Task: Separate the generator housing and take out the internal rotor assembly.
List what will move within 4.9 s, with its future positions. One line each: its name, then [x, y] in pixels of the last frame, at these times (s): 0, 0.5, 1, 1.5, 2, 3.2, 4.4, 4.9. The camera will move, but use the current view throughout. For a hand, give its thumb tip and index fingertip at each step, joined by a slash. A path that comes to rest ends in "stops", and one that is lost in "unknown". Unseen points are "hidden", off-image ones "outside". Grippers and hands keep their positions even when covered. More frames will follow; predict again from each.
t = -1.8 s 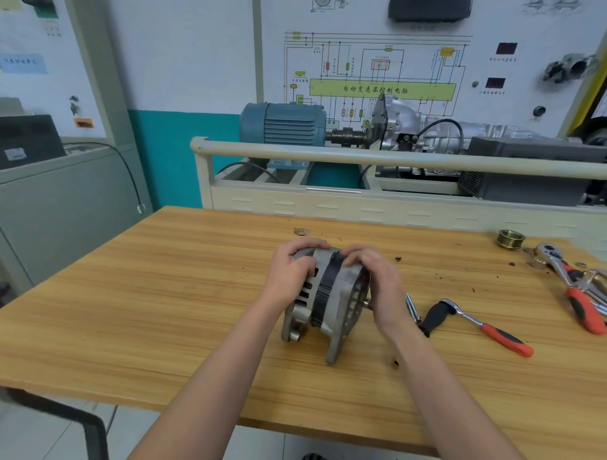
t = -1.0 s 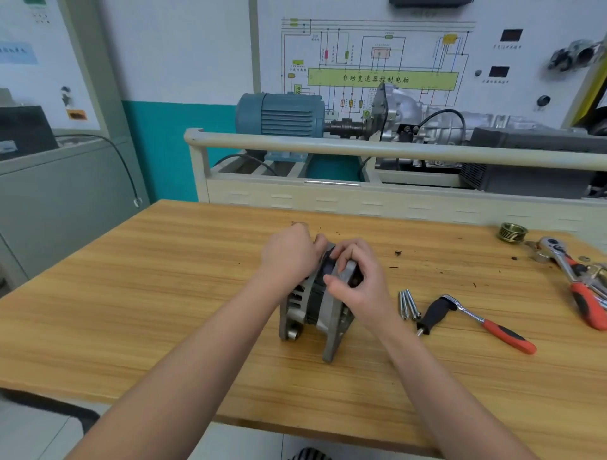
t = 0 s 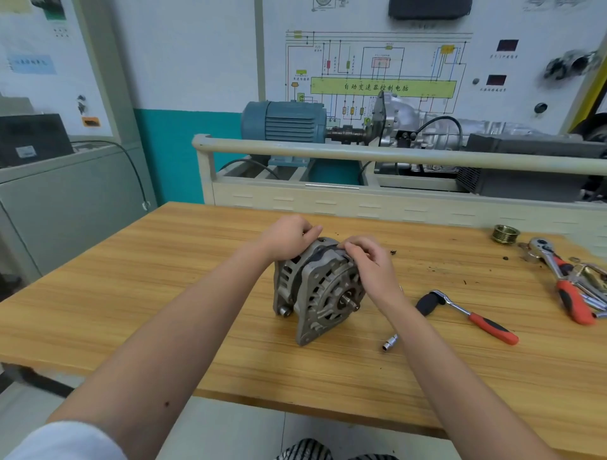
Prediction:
left hand: [324, 224]/[307, 247] [305, 218]/[292, 240] [298, 214]/[292, 237] [328, 218]/[306, 235] [314, 214]/[305, 232] [303, 219]/[300, 238] [293, 246]/[275, 266] [310, 257]/[295, 271]
right hand: [345, 244]/[336, 251] [275, 274]/[283, 266] [268, 270]/[280, 259] [270, 269]/[281, 261] [272, 270]/[280, 261] [270, 259]/[284, 261] [317, 255]/[322, 257] [361, 237]/[345, 233]

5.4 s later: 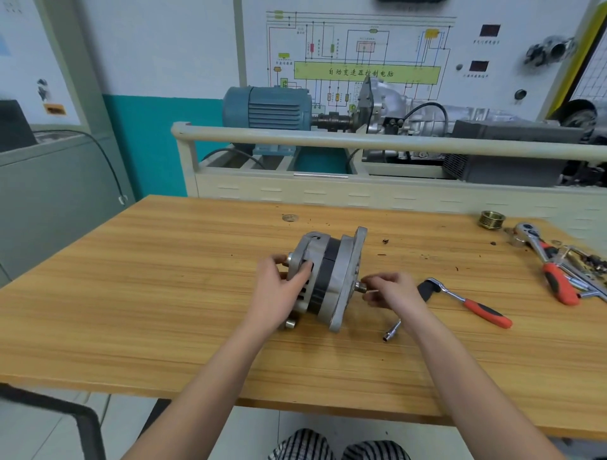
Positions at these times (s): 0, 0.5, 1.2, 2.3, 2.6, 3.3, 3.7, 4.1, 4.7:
left hand: [312, 262]/[286, 253] [322, 277]/[284, 257] [331, 298]/[287, 264] [328, 311]/[282, 268] [342, 272]/[312, 249] [312, 245]/[298, 260] [316, 238]/[308, 253] [315, 236]/[294, 253] [323, 218]/[306, 238]
right hand: [369, 279]/[361, 280] [374, 239]/[368, 234] [345, 249]/[350, 234] [345, 253]/[348, 234] [341, 248]/[337, 232] [346, 231]/[332, 242] [343, 242]/[335, 236] [336, 221]/[330, 240] [333, 237]/[325, 253]

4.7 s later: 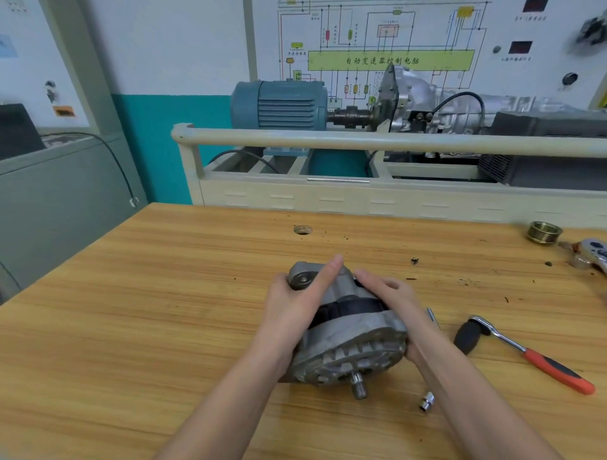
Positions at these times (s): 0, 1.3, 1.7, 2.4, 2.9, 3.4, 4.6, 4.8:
grey metal generator (alternator): [343, 327] [350, 353] [362, 350] [363, 347] [354, 343] [352, 339] [359, 323] [363, 333]
left hand: [343, 260]/[321, 273] [324, 344]/[335, 330] [323, 329]/[312, 321] [318, 302]/[315, 313] [310, 297]/[310, 310] [311, 281]/[291, 290] [327, 276]/[314, 276] [331, 300]/[311, 290]
right hand: [355, 277]/[344, 287] [373, 368]/[385, 346] [384, 273]/[367, 279] [390, 292]/[395, 283] [385, 290]/[391, 282] [382, 294]/[376, 296] [376, 303]/[392, 270] [388, 329]/[410, 280]

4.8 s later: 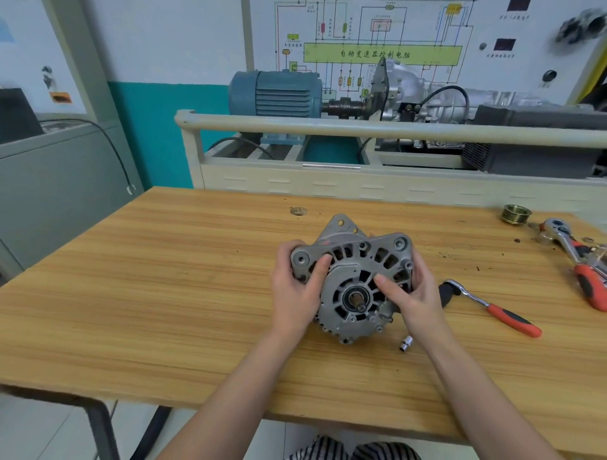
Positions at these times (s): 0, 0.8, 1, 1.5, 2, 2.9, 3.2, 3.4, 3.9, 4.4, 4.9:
grey metal generator (alternator): [351, 283] [359, 295] [357, 291] [373, 298] [353, 301] [361, 331] [364, 332] [359, 333] [345, 312] [344, 323] [344, 309]
left hand: [325, 256]/[308, 247] [306, 239]/[308, 250] [301, 255]/[312, 267] [329, 248]/[309, 262] [312, 247]/[304, 254] [329, 261]/[324, 266] [330, 264]/[328, 264] [320, 272]/[314, 271] [306, 264]/[314, 266] [310, 284]/[327, 283] [303, 260]/[312, 262]
right hand: [372, 279]/[392, 240] [400, 243]/[380, 252] [346, 226]/[349, 236] [364, 256]/[362, 250] [353, 280]/[360, 264] [349, 347]/[356, 318] [418, 283]/[411, 263] [386, 273]/[369, 281] [364, 249]/[354, 257] [374, 258]/[356, 259] [367, 245]/[354, 249]

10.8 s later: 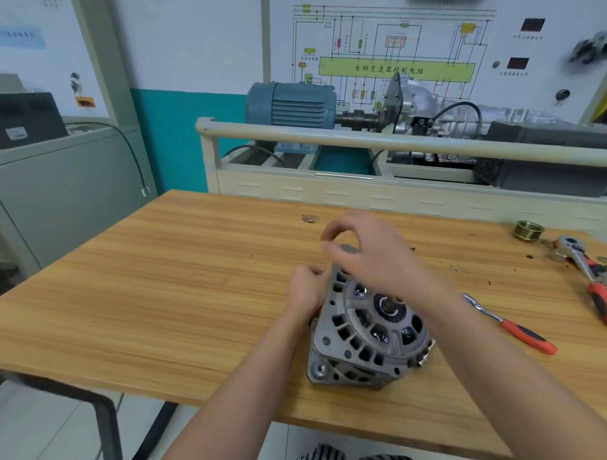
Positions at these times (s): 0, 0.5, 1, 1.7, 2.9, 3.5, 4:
grey metal generator (alternator): [369, 324] [367, 323] [368, 322] [376, 316] [343, 312] [369, 296] [374, 303]
left hand: [331, 272]/[323, 284] [326, 271]/[328, 288] [331, 262]/[336, 270] [360, 305]/[344, 264] [315, 296]/[330, 290] [338, 269]/[358, 259] [345, 269]/[363, 261]

